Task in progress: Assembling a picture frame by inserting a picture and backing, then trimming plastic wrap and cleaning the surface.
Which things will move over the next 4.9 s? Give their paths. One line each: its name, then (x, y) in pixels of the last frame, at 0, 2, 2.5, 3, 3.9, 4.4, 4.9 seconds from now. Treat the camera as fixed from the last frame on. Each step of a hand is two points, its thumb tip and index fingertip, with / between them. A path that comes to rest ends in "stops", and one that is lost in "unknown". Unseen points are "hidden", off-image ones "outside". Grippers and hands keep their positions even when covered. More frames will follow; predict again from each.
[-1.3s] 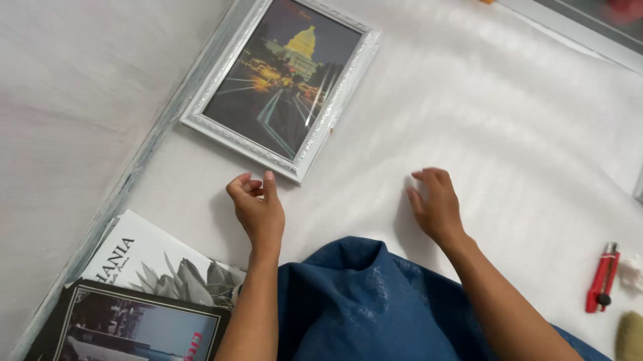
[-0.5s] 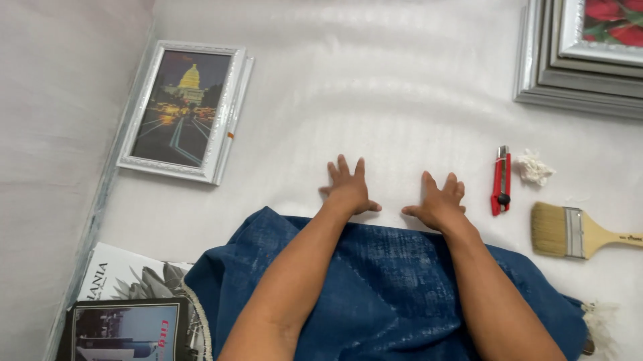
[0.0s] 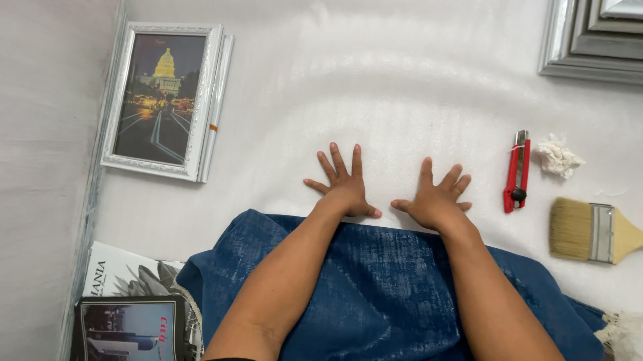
white frame with Capitol picture: (161, 99) (140, 96) (151, 100) (159, 99) (136, 82) (148, 85) (178, 95)
silver frame with tulip picture and brown backing: (625, 6) hidden hidden hidden hidden hidden outside
left hand: (378, 214)/(354, 146) (128, 157)/(137, 165) (154, 160)/(157, 174) (159, 164)/(160, 173) (114, 139)/(118, 138) (142, 160)/(140, 152) unknown
right hand: (394, 199)/(429, 162) (407, 186)/(444, 154) unknown

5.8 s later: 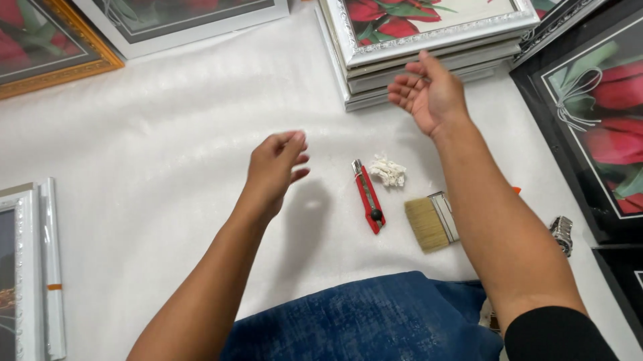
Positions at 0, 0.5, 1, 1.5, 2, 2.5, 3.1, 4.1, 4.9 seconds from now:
silver frame with tulip picture and brown backing: (432, 16) (412, 24) (410, 28) (425, 34) (254, 285) outside (220, 230) (236, 234) (235, 238)
left hand: (301, 135)/(300, 139) (355, 42)/(343, 52) (377, 18)/(367, 24) (327, 76)/(320, 72) outside/(130, 345) outside (146, 253)/(112, 249) (180, 258)/(152, 259) (221, 265)/(186, 237)
right hand: (427, 54)/(410, 67) (468, 27)/(447, 35) (458, 29)/(426, 34) (544, 58)/(500, 24) (404, 265)/(418, 201) outside (295, 200)/(313, 195) (295, 218)/(315, 193) (254, 267)/(258, 214)

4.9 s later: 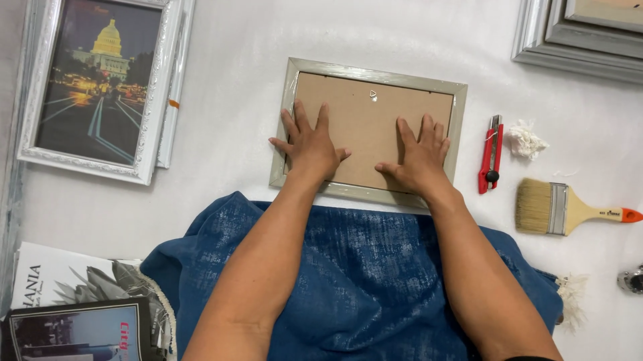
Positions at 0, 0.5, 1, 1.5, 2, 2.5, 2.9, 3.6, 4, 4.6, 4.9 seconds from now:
red utility knife: (491, 154) (491, 154) (491, 154) (491, 154) (491, 154) (491, 154) (497, 137) (604, 116) (327, 97) (325, 113) (322, 130)
left hand: (345, 151)/(322, 107) (349, 155)/(328, 111) (359, 148)/(328, 105) (356, 148)/(327, 106) (357, 150)/(322, 106) (356, 151)/(321, 107) (299, 123)/(277, 110) (302, 138)/(298, 126) (301, 136)/(296, 121) (297, 133)/(294, 119) (296, 127)/(296, 119)
right hand: (375, 168)/(400, 120) (382, 157)/(412, 120) (396, 151)/(434, 117) (401, 152)/(443, 121) (404, 156)/(444, 124) (404, 156)/(442, 124) (496, 146)/(519, 136) (566, 143)/(586, 127) (329, 108)/(333, 87) (326, 123)/(327, 104) (324, 140)/(324, 120)

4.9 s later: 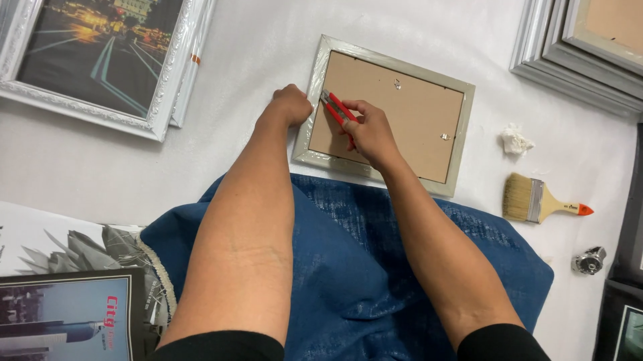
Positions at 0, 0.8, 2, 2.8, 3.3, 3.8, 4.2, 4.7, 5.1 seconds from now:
red utility knife: (340, 115) (331, 148) (362, 85) (420, 101) (455, 114) (475, 121) (476, 122) (476, 157) (478, 184)
left hand: (305, 110)/(301, 102) (301, 108)/(299, 102) (308, 123)/(295, 108) (308, 123)/(297, 109) stops
right hand: (345, 125)/(344, 105) (339, 160)/(333, 140) (353, 111)/(355, 85) (403, 124)/(408, 100) (438, 135)/(443, 112) (446, 139)/(462, 119) (451, 129)/(459, 111) (450, 168)/(458, 146) (453, 188)/(463, 172)

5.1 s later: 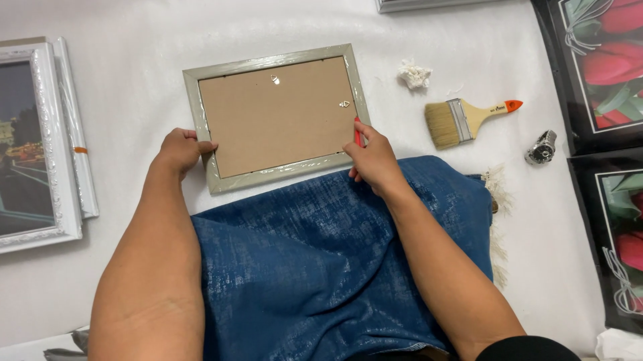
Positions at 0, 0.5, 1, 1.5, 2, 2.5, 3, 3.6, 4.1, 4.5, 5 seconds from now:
silver frame with tulip picture and brown backing: (278, 116) (279, 117) (272, 116) (272, 121) (270, 125) (270, 124) (269, 124) (269, 128) (274, 126) stops
red utility knife: (359, 136) (368, 143) (336, 118) (227, 146) (232, 151) (274, 141) (324, 127) (358, 95) (387, 82) (386, 85) (383, 96)
left hand: (215, 150)/(202, 142) (214, 150)/(202, 143) (209, 152)/(197, 145) (204, 158)/(189, 152) (203, 161)/(187, 155) (199, 162)/(184, 157) (198, 163)/(182, 156) (199, 161)/(186, 157) (207, 158)/(191, 151) stops
right hand: (348, 148)/(359, 126) (353, 152)/(365, 136) (338, 112)/(336, 108) (218, 126)/(226, 135) (225, 131)/(232, 138) (270, 122)/(273, 132) (320, 108)/(326, 118) (359, 71)/(361, 80) (403, 59)/(403, 69) (394, 60)/(395, 67) (389, 102)/(392, 99)

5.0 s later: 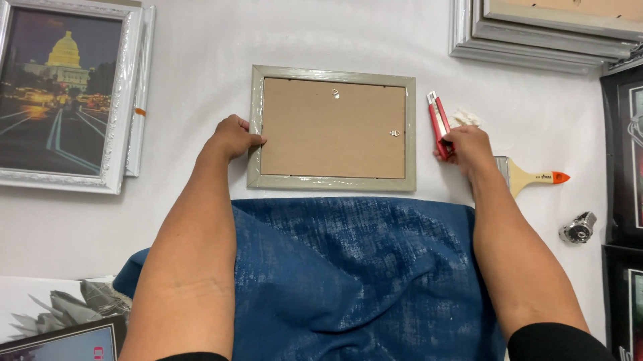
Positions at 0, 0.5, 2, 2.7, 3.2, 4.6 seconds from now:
left hand: (263, 143)/(249, 134) (260, 142)/(246, 137) (270, 73)/(263, 66) (283, 173)/(274, 161) (290, 170)/(287, 167) (248, 129)/(242, 118)
right hand: (449, 133)/(452, 131) (385, 109)/(388, 106) (370, 80)/(373, 73) (372, 162)/(378, 154) (369, 188)/(373, 172) (400, 128)/(403, 123)

